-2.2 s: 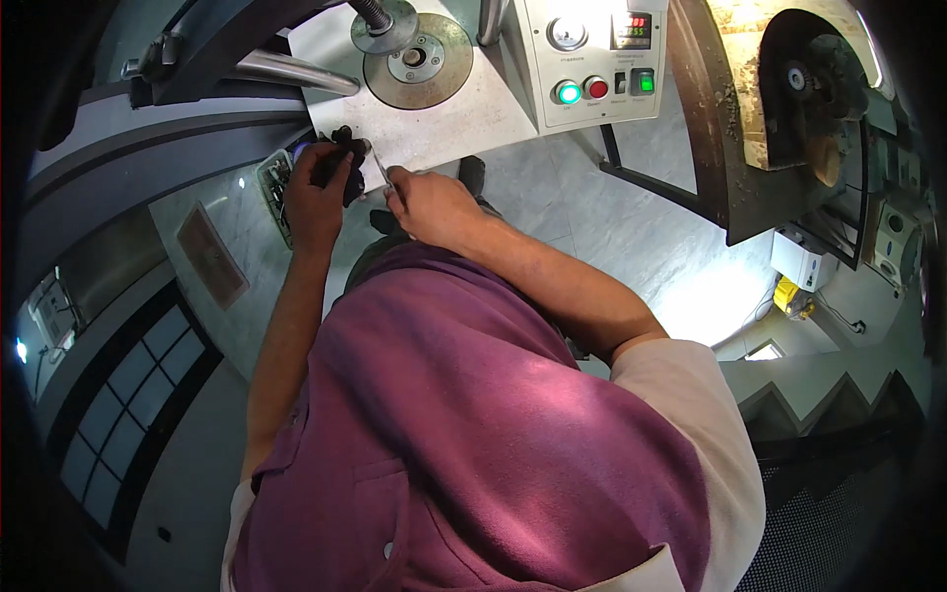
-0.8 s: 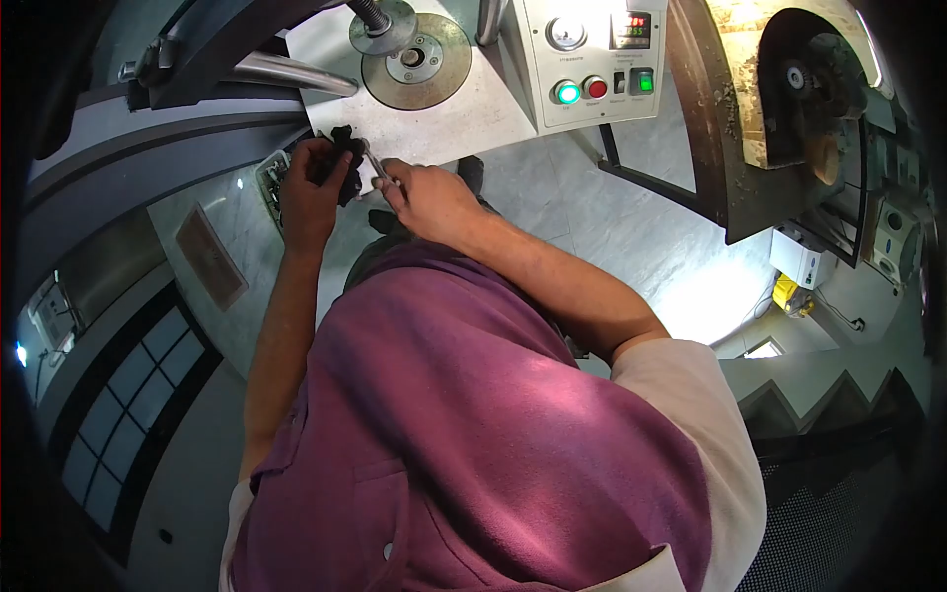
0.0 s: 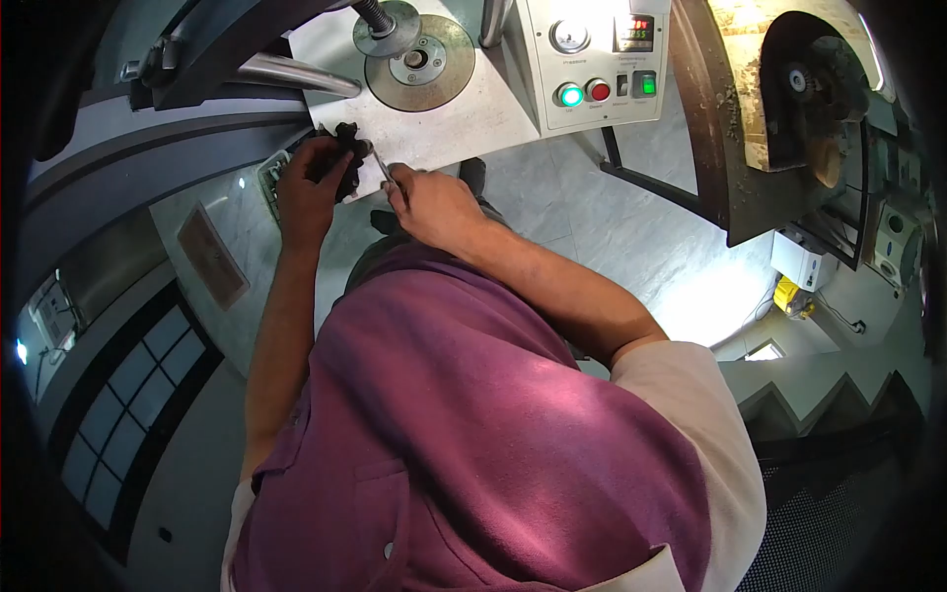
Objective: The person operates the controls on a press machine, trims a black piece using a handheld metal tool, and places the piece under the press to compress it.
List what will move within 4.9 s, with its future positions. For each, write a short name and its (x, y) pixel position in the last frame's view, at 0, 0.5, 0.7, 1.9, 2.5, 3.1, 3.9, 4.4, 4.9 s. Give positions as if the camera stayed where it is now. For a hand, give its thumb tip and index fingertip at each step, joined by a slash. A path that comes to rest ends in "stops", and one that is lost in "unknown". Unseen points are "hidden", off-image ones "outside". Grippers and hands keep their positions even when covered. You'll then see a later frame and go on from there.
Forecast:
left hand: (348, 153)/(337, 142) (347, 153)/(336, 142) (348, 153)/(337, 141) (349, 156)/(336, 147) (328, 153)/(312, 148) (346, 162)/(335, 146) stops

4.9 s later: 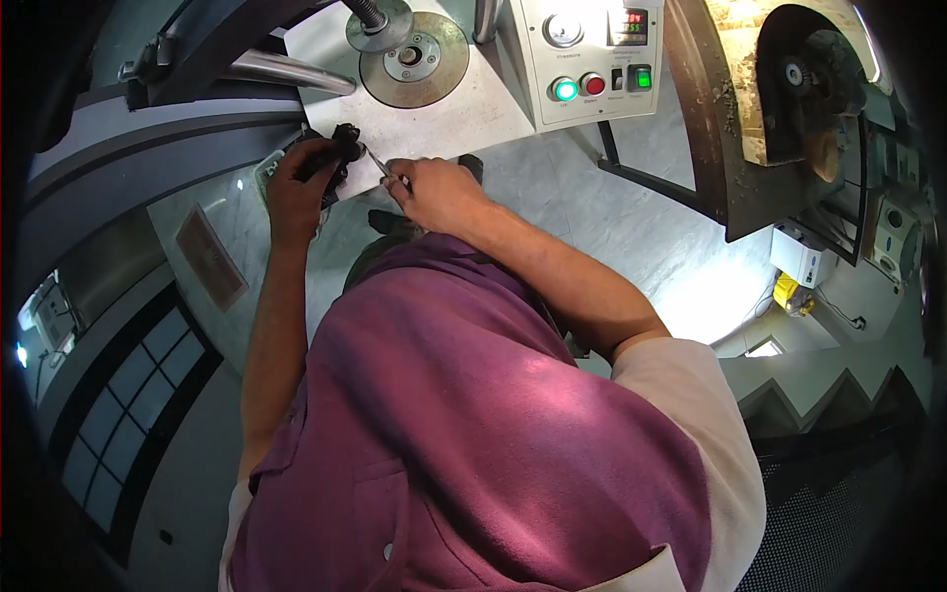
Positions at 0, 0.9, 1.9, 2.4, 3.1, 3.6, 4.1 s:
left hand: (334, 160)/(329, 139) (344, 164)/(334, 155) (339, 167)/(335, 149) (334, 167)/(321, 157) (343, 159)/(336, 147) (348, 162)/(344, 151) (341, 166)/(328, 150)

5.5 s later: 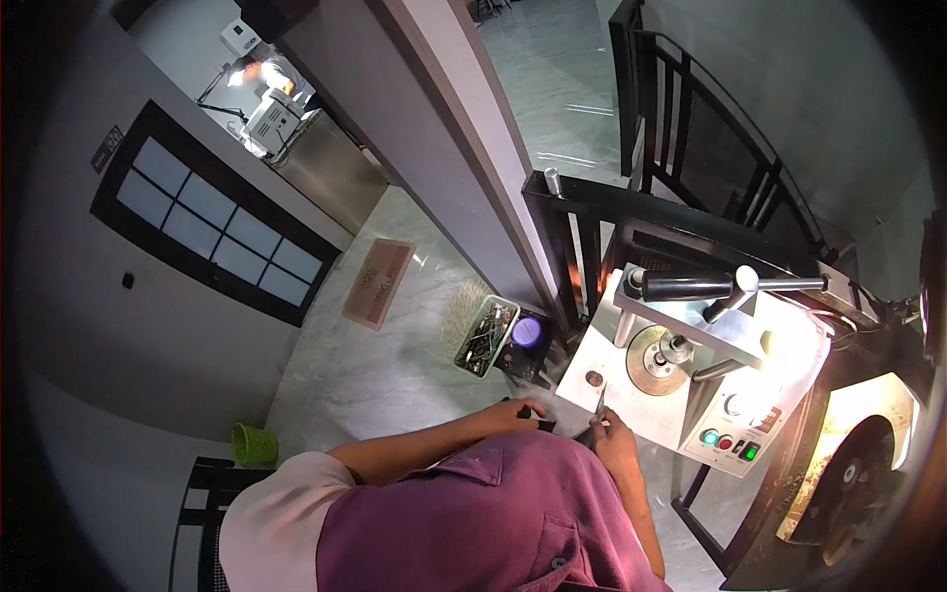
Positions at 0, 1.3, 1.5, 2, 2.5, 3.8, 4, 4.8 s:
black cloth-like piece: (536, 419) (589, 370) (590, 371) (596, 369) (599, 367) (601, 366) stops
left hand: (538, 418)/(535, 417) (591, 382)/(590, 365) (592, 381)/(592, 368) (596, 381)/(600, 368) stops

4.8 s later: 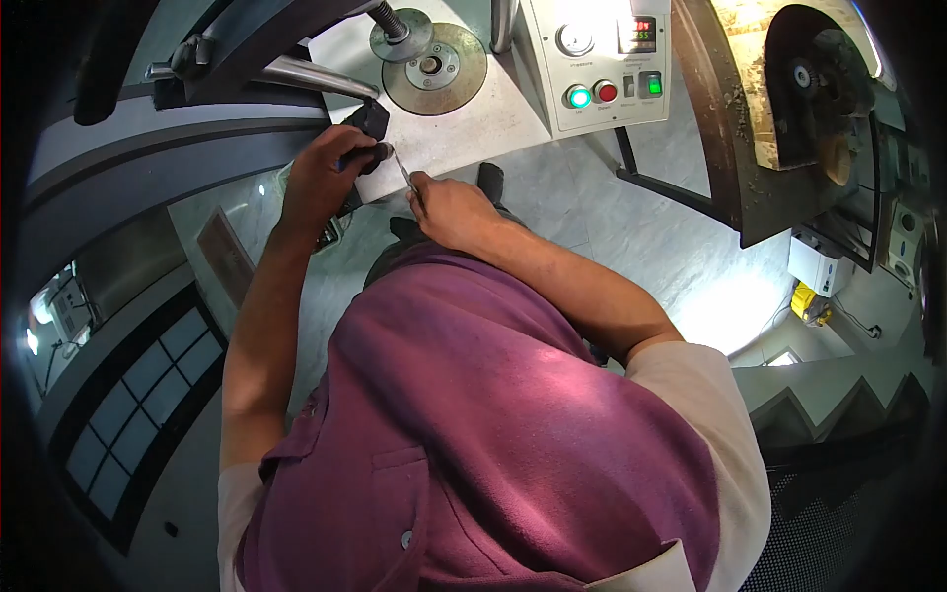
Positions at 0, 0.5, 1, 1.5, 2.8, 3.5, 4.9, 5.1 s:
black cloth-like piece: (367, 132) (366, 131) (336, 154) (305, 182) (294, 295) (328, 258) (389, 174) (393, 173)
slim metal hand tool: (407, 179) (406, 177) hidden hidden (257, 262) (274, 240) (250, 225) (251, 224)
left hand: (368, 155)/(371, 136) (368, 156)/(366, 138) (337, 162)/(328, 154) (293, 163)/(282, 155) (276, 275)/(284, 260) (290, 259)/(300, 239) (259, 230)/(276, 221) (258, 230)/(276, 220)
right hand: (409, 192)/(421, 186) (409, 192)/(422, 187) (527, 114)/(535, 123) (609, 91)/(639, 106) (281, 272)/(287, 249) (349, 236)/(342, 225) (411, 161)/(385, 148) (414, 171)/(396, 156)

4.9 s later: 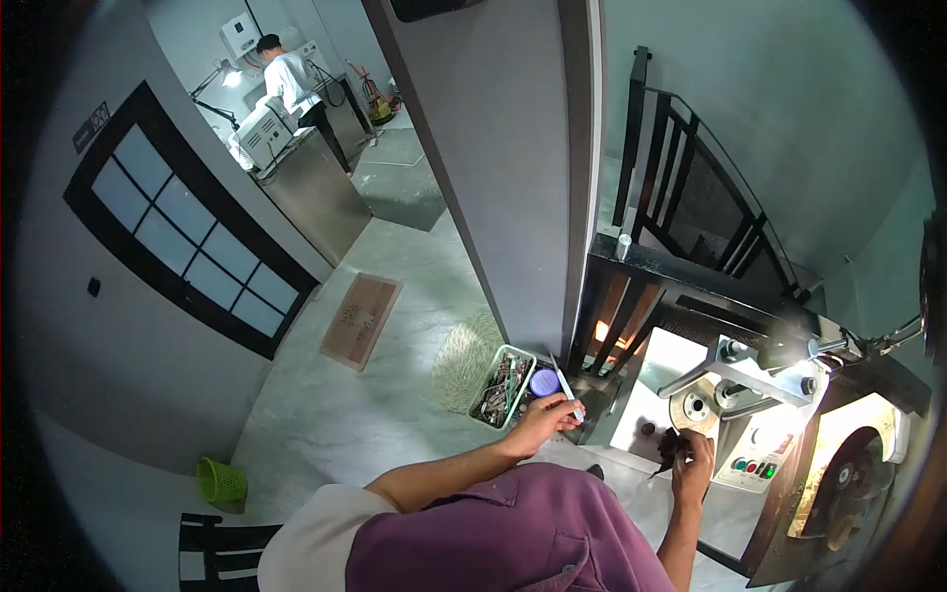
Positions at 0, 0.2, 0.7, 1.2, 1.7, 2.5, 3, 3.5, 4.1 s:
black cloth-like piece: (670, 447) (670, 448) (670, 447) (675, 439) (664, 434) (651, 442) (648, 439) stops
right hand: (684, 450)/(684, 435) (679, 455)/(682, 442) (681, 455)/(682, 438) (691, 451)/(692, 438) (666, 437)/(667, 426) (663, 439)/(668, 435) (662, 435)/(672, 421) (661, 441)/(659, 418) (652, 441)/(656, 413)

